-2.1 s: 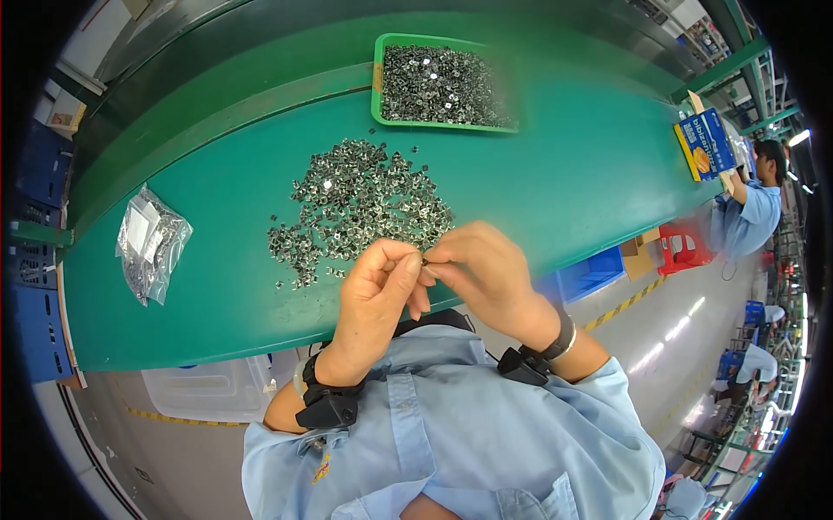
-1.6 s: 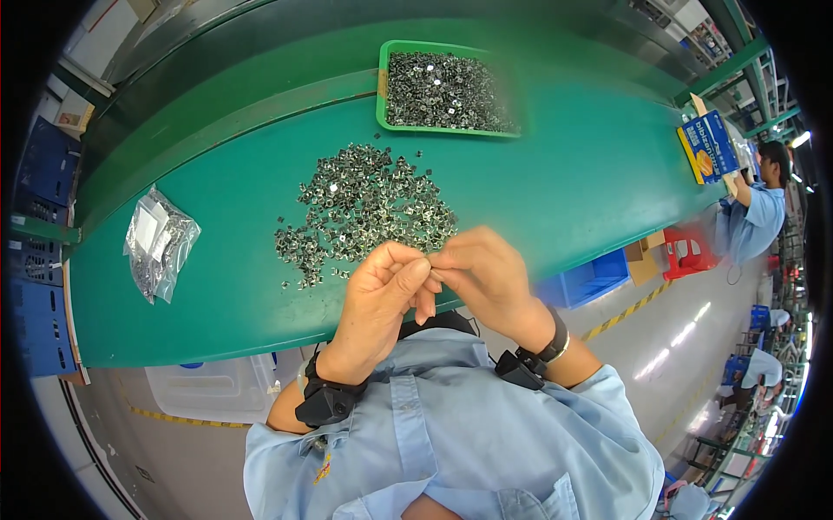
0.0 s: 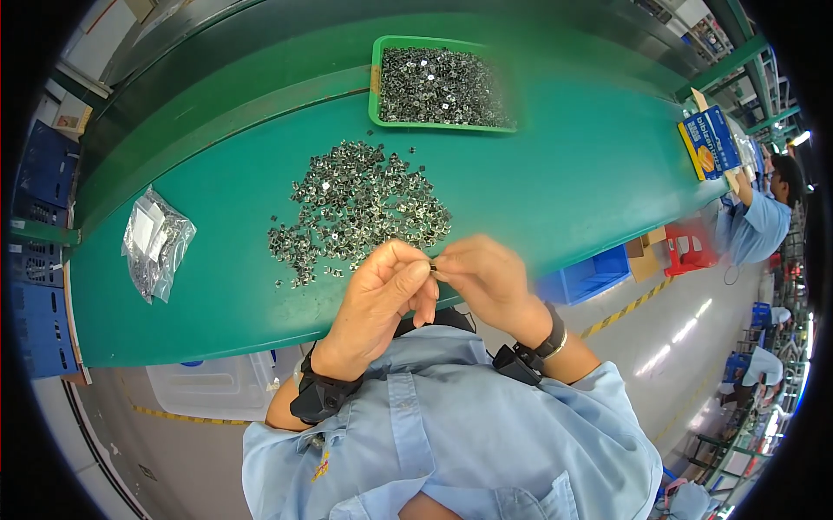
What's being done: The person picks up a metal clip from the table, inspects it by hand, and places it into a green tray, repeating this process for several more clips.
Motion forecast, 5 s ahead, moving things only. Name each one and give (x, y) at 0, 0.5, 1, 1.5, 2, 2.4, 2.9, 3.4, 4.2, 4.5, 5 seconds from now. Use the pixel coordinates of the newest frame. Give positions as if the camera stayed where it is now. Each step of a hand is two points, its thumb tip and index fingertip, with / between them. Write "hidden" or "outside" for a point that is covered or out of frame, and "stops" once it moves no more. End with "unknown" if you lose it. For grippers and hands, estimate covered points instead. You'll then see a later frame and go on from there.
small metal clip: hidden hidden hidden hidden hidden hidden hidden (451, 217) (421, 275) (422, 275) (435, 276)
left hand: (419, 263)/(425, 269) (415, 275)/(420, 280) (421, 272)/(422, 279) (418, 276)/(419, 278) (417, 276)/(421, 277) (412, 269)/(425, 276) (396, 269)/(412, 269) (403, 270)/(417, 270) (404, 270)/(424, 270) (406, 272)/(423, 272) (420, 273)/(433, 274)
right hand: (439, 277)/(441, 265) (440, 287)/(441, 279) (439, 283)/(441, 276) (437, 284)/(439, 276) (436, 284)/(437, 275) (440, 277)/(443, 270) (468, 87)/(468, 79) (465, 225)/(461, 210) (432, 282)/(434, 267) (435, 282)/(434, 272) (445, 283)/(444, 272)

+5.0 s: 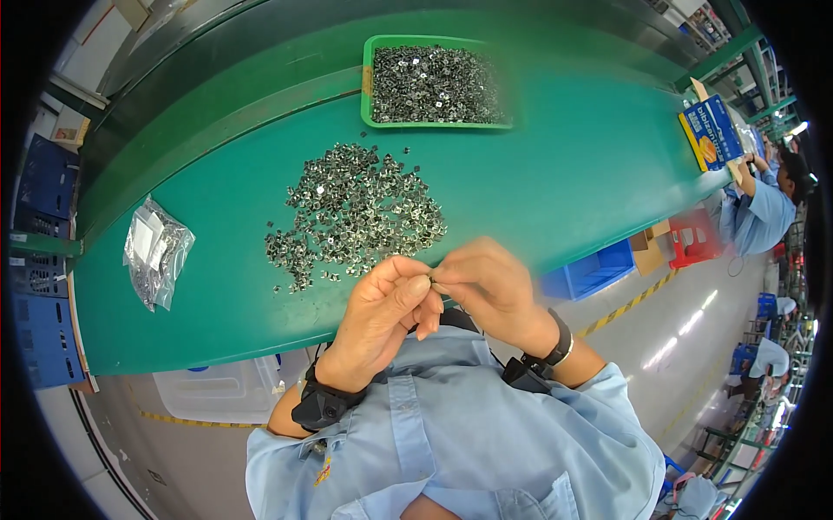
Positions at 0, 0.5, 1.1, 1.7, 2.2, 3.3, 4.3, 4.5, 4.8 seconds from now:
small metal clip: hidden hidden hidden hidden hidden (440, 203) (411, 269) stops
right hand: (443, 285)/(441, 274) (445, 291)/(446, 279) (454, 288)/(456, 279) (442, 289)/(441, 283) (437, 283)/(438, 276) (453, 212)/(449, 199) (421, 273)/(422, 262) stops

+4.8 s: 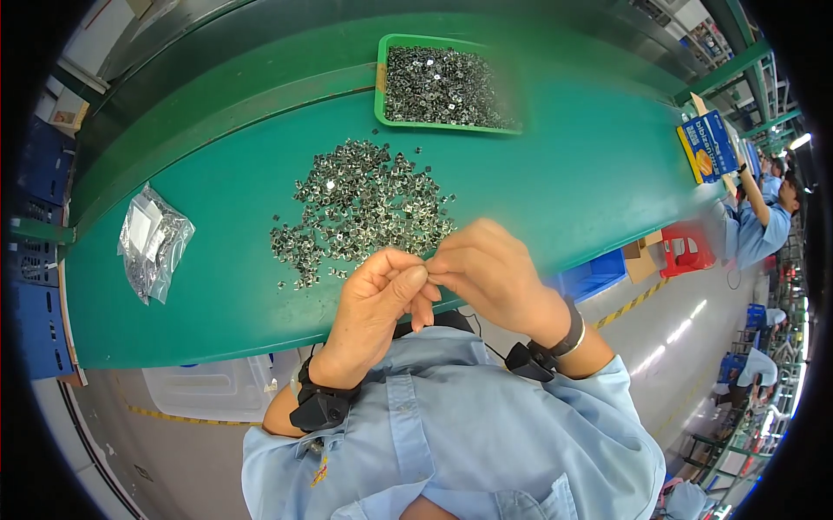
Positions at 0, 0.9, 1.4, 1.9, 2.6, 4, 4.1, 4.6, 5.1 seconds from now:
small metal clip: (427, 269) (434, 276) (432, 286) (437, 275) (434, 265) hidden hidden hidden hidden

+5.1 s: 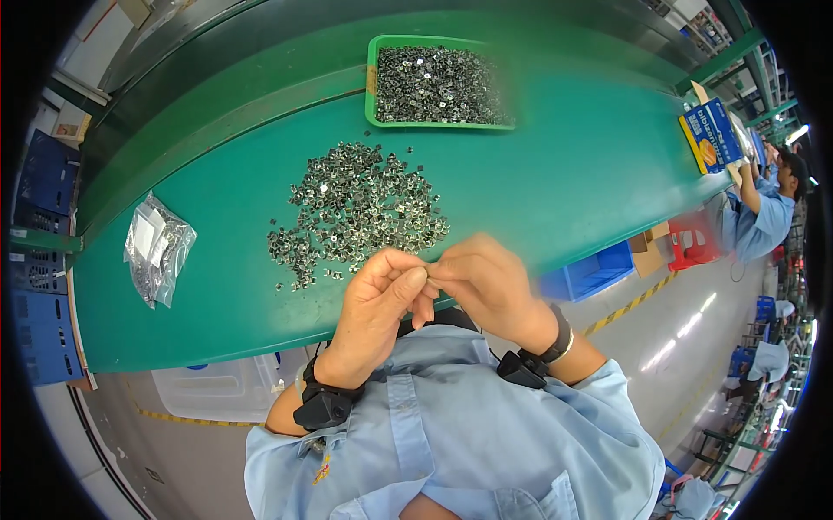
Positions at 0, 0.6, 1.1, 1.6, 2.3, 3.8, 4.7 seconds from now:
left hand: (414, 270)/(422, 273) (421, 277)/(427, 281) (415, 270)/(427, 282) (415, 272)/(421, 281) (418, 262)/(430, 268) (407, 253)/(423, 250) (402, 254)/(423, 265)
right hand: (436, 281)/(439, 270) (441, 292)/(446, 279) (443, 290)/(447, 279) (437, 288)/(439, 281) (450, 260)/(456, 253) (433, 260)/(432, 248) (436, 269)/(435, 256)

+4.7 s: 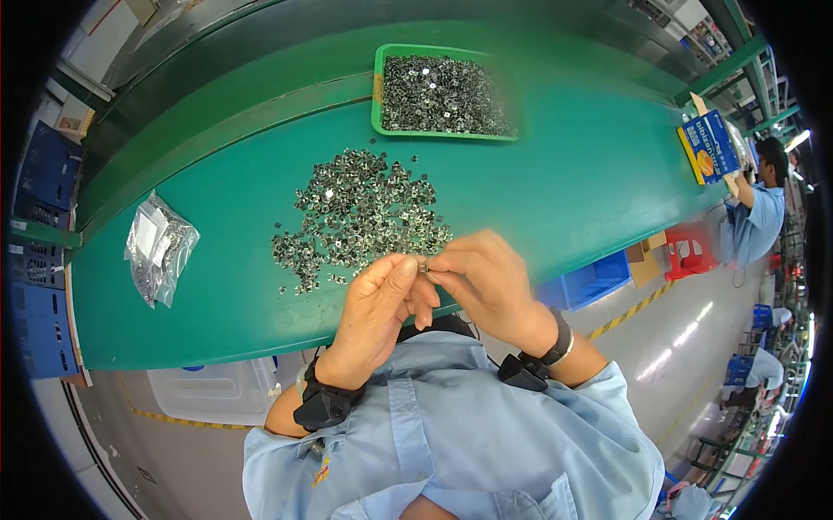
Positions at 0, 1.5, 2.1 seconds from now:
small metal clip: (423, 266) (437, 278) (436, 288)
left hand: (407, 260)/(427, 271) (422, 270)/(432, 280) (419, 279)/(427, 286)
right hand: (439, 275)/(439, 263) (445, 286)/(450, 274) (442, 293)/(445, 285)

